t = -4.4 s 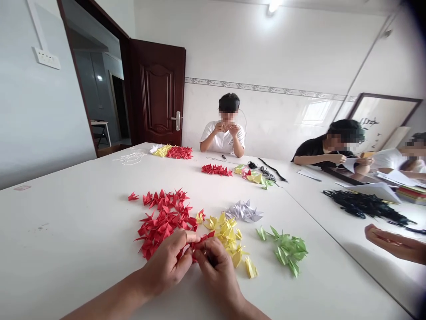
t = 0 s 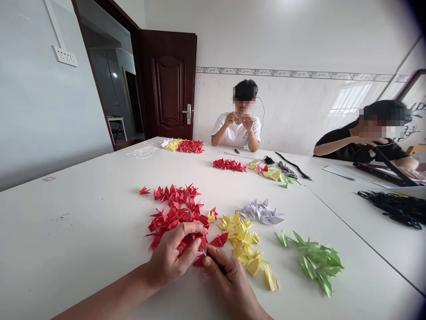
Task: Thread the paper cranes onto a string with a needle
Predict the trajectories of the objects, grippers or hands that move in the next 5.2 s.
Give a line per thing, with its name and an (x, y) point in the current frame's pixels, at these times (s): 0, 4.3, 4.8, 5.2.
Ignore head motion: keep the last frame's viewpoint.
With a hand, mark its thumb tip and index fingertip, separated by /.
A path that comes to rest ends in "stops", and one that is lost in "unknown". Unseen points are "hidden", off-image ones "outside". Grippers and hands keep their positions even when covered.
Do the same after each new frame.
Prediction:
black thread snips: (214, 260) (226, 245) (221, 247) (217, 249)
right hand: (203, 255)/(194, 253) (212, 244)/(216, 254) unknown

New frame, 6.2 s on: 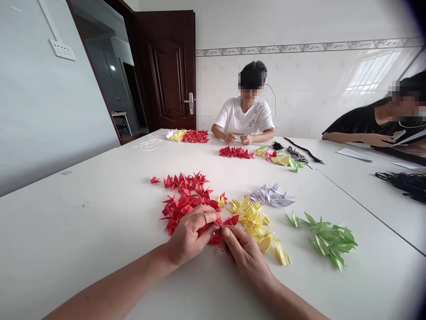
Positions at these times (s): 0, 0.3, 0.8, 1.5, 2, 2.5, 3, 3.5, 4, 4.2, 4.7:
black thread snips: (224, 231) (223, 232) (218, 237) (214, 237) (217, 234) (222, 235) stops
red paper crane: (216, 224) (213, 217) (183, 193) hidden hidden hidden hidden hidden hidden hidden hidden
red paper crane: (155, 180) (155, 180) (155, 180) (153, 180) (176, 182) (211, 220) (213, 224) (212, 226) (211, 227) (207, 226) (187, 203)
left hand: (214, 225)/(225, 218) (208, 222)/(219, 215) (178, 192)/(185, 190) (155, 184)/(158, 178) (179, 190)/(178, 182) (208, 224)/(214, 208) (209, 229)/(219, 213) (207, 230)/(219, 218) (209, 233)/(216, 214) (209, 232)/(212, 206) (188, 205)/(191, 192)
right hand: (223, 228)/(225, 251) (220, 231)/(222, 253) (216, 235)/(215, 251) (214, 235)/(211, 250) (216, 233)/(210, 245) (218, 234)/(212, 235) (218, 234)/(210, 238) (218, 235)/(211, 238) stops

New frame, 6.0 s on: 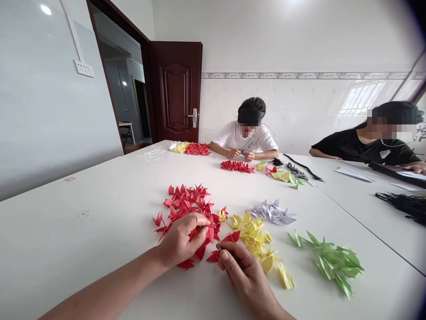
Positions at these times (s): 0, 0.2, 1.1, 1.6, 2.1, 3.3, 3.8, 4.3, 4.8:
red paper crane: hidden hidden (170, 190) (169, 190) (169, 190) (217, 245) (217, 245) (204, 227) hidden
left hand: (204, 227)/(211, 225) (206, 232)/(216, 227) (198, 224)/(206, 219) (168, 193)/(169, 187) (171, 191)/(171, 189) (209, 244)/(219, 240) (211, 244)/(221, 241) (201, 230)/(207, 231) (173, 197)/(176, 193)

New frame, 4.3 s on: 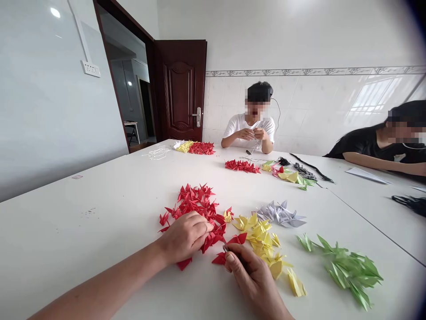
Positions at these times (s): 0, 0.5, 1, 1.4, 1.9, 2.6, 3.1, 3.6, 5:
black thread snips: (234, 256) (232, 255) (230, 255) (232, 258) (227, 255) (228, 257) (248, 252) (245, 247) (241, 250)
red paper crane: hidden hidden (179, 192) (176, 191) (169, 186) (198, 192) hidden hidden hidden
left hand: (207, 231)/(214, 232) (178, 196)/(181, 192) (178, 193)/(182, 191) (172, 188)/(176, 188) (167, 185)/(169, 180) (194, 198)/(200, 184) (218, 230)/(241, 217) (209, 223)/(224, 210) (202, 195)/(205, 186)
right hand: (227, 251)/(221, 252) (225, 254)/(219, 257) (223, 254)/(218, 256) (223, 255)/(218, 256) (222, 255)/(216, 257) (222, 256)/(216, 259) (234, 248)/(232, 239) (232, 245)/(229, 244) (230, 247)/(226, 248)

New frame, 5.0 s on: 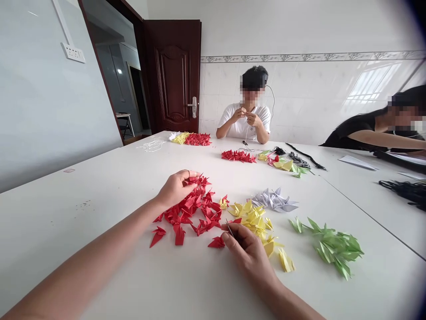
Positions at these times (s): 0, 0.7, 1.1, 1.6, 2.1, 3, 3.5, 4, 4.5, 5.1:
black thread snips: (234, 234) (230, 233) (228, 231) (225, 233) (226, 233) (224, 234) (225, 234) (224, 235) (226, 235) (227, 236)
red paper crane: (194, 180) (223, 222) (217, 212) (186, 182) hidden hidden hidden hidden hidden hidden
left hand: (197, 184)/(200, 176) (218, 218)/(238, 214) (213, 210)/(226, 203) (189, 184)/(191, 181) (174, 192)/(187, 183) (179, 181)/(180, 183) stops
right hand: (224, 232)/(220, 233) (224, 231)/(228, 248) (223, 231)/(219, 241) (220, 233)/(215, 238) stops

